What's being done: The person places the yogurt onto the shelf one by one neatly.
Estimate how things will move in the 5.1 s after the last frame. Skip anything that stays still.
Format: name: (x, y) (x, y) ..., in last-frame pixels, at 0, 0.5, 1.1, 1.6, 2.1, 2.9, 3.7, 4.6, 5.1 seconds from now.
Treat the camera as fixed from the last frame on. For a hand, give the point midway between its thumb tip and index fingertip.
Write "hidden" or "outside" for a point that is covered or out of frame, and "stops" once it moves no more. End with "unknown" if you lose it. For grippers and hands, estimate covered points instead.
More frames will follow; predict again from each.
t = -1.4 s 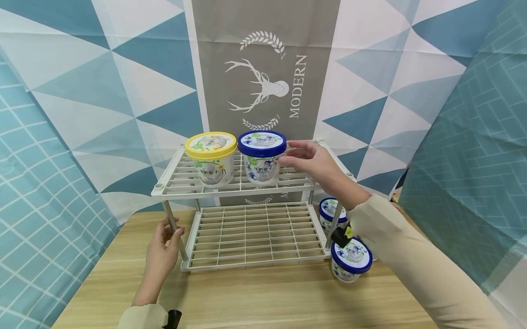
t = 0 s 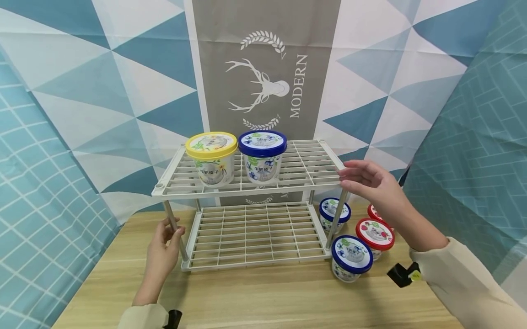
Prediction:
right hand: (341, 174) (361, 196) (371, 229) (373, 246) (370, 253) (362, 260) (356, 264) (350, 261) (351, 262)

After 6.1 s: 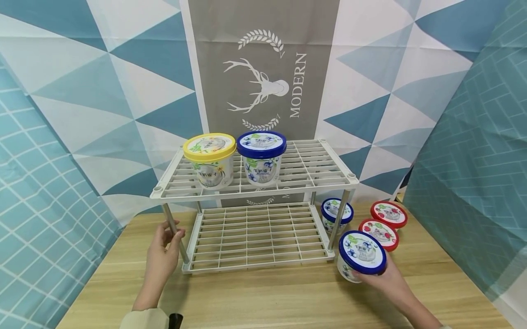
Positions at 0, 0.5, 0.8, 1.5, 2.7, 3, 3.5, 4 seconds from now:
yogurt tub with blue lid: (361, 256) (360, 256) (360, 255) (360, 252) (356, 245) (354, 239) (350, 233) (348, 225)
right hand: (362, 258) (361, 257) (361, 256) (361, 254) (357, 245) (355, 241) (349, 234) (347, 227)

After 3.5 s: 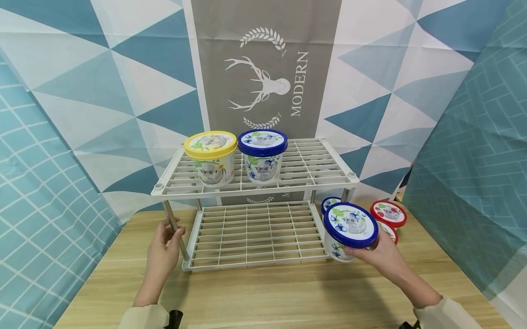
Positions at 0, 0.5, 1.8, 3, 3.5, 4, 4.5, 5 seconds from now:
yogurt tub with blue lid: (350, 231) (348, 224) (344, 198) (338, 173) (333, 166) (327, 159) (319, 155) (314, 155)
right hand: (349, 233) (347, 225) (345, 195) (339, 167) (333, 161) (326, 154) (318, 151) (312, 151)

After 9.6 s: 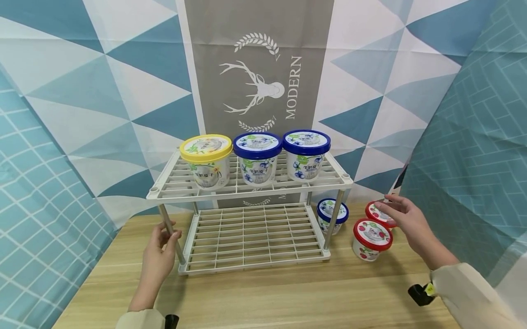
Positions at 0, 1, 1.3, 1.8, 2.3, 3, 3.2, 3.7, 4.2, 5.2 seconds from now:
right hand: (381, 200) (391, 222) (390, 227) (383, 237) (378, 246) (373, 240) (373, 239) (372, 239) (371, 239) (367, 244)

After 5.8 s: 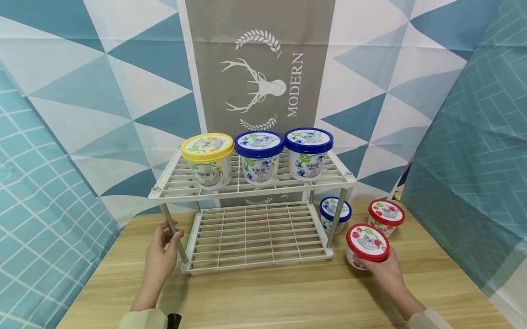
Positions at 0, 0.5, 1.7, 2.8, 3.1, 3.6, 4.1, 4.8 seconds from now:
yogurt tub with red lid: (366, 247) (362, 247) (349, 253) (333, 250) (329, 249) (322, 248) (313, 246) (301, 243)
right hand: (369, 249) (363, 250) (349, 256) (331, 252) (327, 251) (321, 249) (311, 248) (300, 245)

